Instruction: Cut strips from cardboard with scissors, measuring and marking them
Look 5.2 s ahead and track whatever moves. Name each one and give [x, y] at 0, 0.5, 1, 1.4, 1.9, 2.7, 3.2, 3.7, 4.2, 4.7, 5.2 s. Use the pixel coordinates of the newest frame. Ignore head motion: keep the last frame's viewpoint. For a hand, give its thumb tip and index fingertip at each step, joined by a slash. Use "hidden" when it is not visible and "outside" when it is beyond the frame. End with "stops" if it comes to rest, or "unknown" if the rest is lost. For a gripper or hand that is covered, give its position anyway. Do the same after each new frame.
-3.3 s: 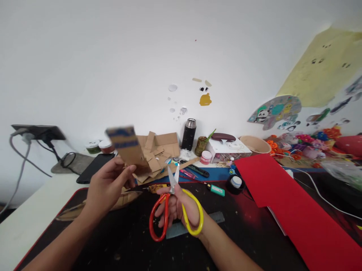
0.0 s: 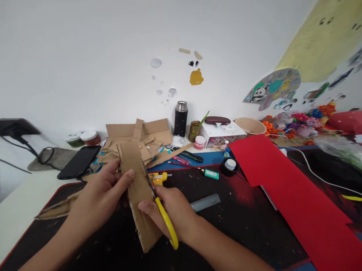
brown cardboard strip: [139, 192] [140, 193] [141, 193] [141, 192] [142, 192] [140, 193] [144, 203] [151, 213] stops
scissors with red and yellow handles: [158, 202] [159, 202] [160, 201] [160, 199] [162, 199] [162, 192] [161, 195] stops
right hand: [133, 206]/[140, 202] [135, 204]/[144, 204] [138, 200]/[142, 203] [140, 198]/[142, 203] [142, 195]/[145, 205] [145, 194]/[146, 197] [138, 199]/[143, 200] [140, 194]/[147, 197] [141, 193]/[148, 198] [144, 192]/[150, 199] [147, 189]/[150, 201]

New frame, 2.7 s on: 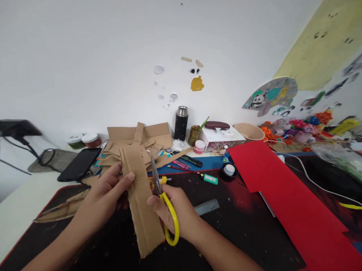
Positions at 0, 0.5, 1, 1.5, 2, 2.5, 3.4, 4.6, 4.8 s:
brown cardboard strip: [140, 197] [143, 208] [151, 217] [151, 219] [152, 220] [152, 219] [152, 218] [144, 211] [137, 209]
scissors with red and yellow handles: [162, 196] [161, 200] [162, 199] [163, 200] [163, 200] [163, 200] [164, 199] [168, 189] [176, 183]
left hand: [141, 171]/[139, 163] [149, 183]/[145, 170] [157, 193]/[150, 181] [159, 192]/[150, 191] [161, 192]/[151, 188] [161, 191]/[150, 189] [158, 193]/[149, 191] [153, 185]/[146, 183] [150, 179]/[140, 190]
right hand: [145, 199]/[145, 202] [138, 204]/[142, 205] [140, 198]/[146, 202] [141, 197]/[148, 202] [144, 196]/[149, 204] [147, 193]/[150, 205] [145, 193]/[147, 206] [160, 176]/[157, 194] [168, 168]/[163, 181]

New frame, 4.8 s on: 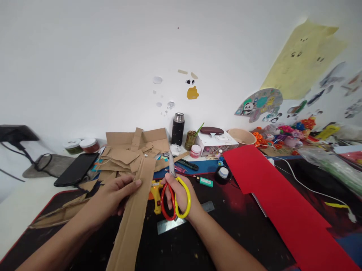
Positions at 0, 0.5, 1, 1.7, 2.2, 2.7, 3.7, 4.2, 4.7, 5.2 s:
brown cardboard strip: [136, 209] [138, 223] [141, 186] [129, 167] [131, 176] [109, 163] [99, 160] [93, 158] [86, 156] [116, 169]
scissors with red and yellow handles: [174, 184] [174, 184] [184, 179] [171, 191] [163, 198] [155, 206] [161, 198] [135, 257] outside outside
metal ruler: [184, 218] [184, 218] [184, 218] [184, 218] [184, 218] [184, 218] [184, 218] [184, 218] [184, 218] [178, 227]
left hand: [149, 180]/[139, 192] [156, 196]/[146, 208] [133, 194]/[129, 187] [132, 166]/[133, 169] [132, 166]/[134, 171] [113, 156]/[112, 161] [104, 151]/[104, 153] unknown
right hand: [165, 170]/[161, 184] [165, 172]/[168, 194] [174, 167]/[177, 185] [158, 181]/[162, 195] [149, 189]/[153, 199] [147, 194]/[138, 204] [150, 186]/[147, 194] outside/[137, 266] outside/[135, 257] [186, 228]/[183, 221]

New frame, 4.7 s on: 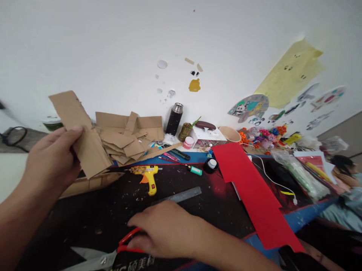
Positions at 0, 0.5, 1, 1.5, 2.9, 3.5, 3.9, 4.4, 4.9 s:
brown cardboard strip: [82, 135] [114, 151] [127, 158] [129, 162] [131, 165] [131, 166] [130, 166] [130, 167] [123, 156]
metal ruler: [176, 199] [174, 205] [158, 209] [143, 206] [140, 200] [142, 200] [141, 200] [141, 201] [154, 205]
left hand: [87, 129]/[88, 130] [123, 142]/[121, 144] [134, 153]/[131, 156] [138, 155]/[137, 158] [140, 159]/[141, 160] [140, 159]/[142, 159] [140, 159]/[141, 159] [140, 161]/[141, 161] [133, 149]/[129, 151]
right hand: [125, 250]/[131, 230] [176, 207]/[174, 202] [162, 212]/[166, 211] [145, 204]/[144, 207] [141, 202]/[139, 203] [141, 202]/[140, 204] [141, 201]/[139, 203] [140, 203]/[139, 204] [154, 206]/[155, 209]

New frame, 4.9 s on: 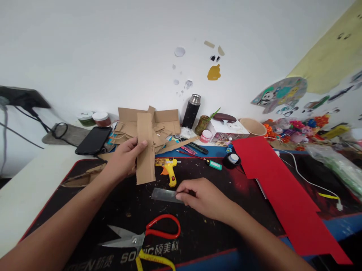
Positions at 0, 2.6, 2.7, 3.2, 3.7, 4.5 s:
brown cardboard strip: [145, 148] hidden [108, 123] [120, 127] [127, 129] [127, 130]
scissors with red and yellow handles: [140, 240] [160, 182] [161, 184] [163, 190] stops
metal ruler: [179, 197] [215, 200] stops
right hand: [176, 197]/[176, 200] [165, 189]/[145, 183] [166, 194]/[143, 184] [151, 193]/[145, 188] [147, 194]/[149, 187] [146, 194]/[150, 187]

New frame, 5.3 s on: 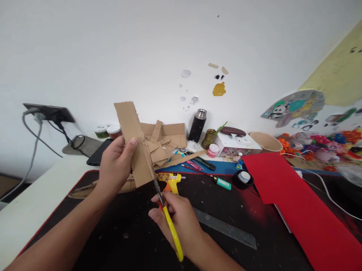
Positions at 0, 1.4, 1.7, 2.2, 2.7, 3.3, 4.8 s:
right hand: [147, 210]/[151, 204] [152, 207]/[159, 215] [154, 207]/[161, 215] [158, 204]/[163, 214] [158, 204]/[160, 214] [141, 219]/[151, 205] [158, 202]/[166, 212]

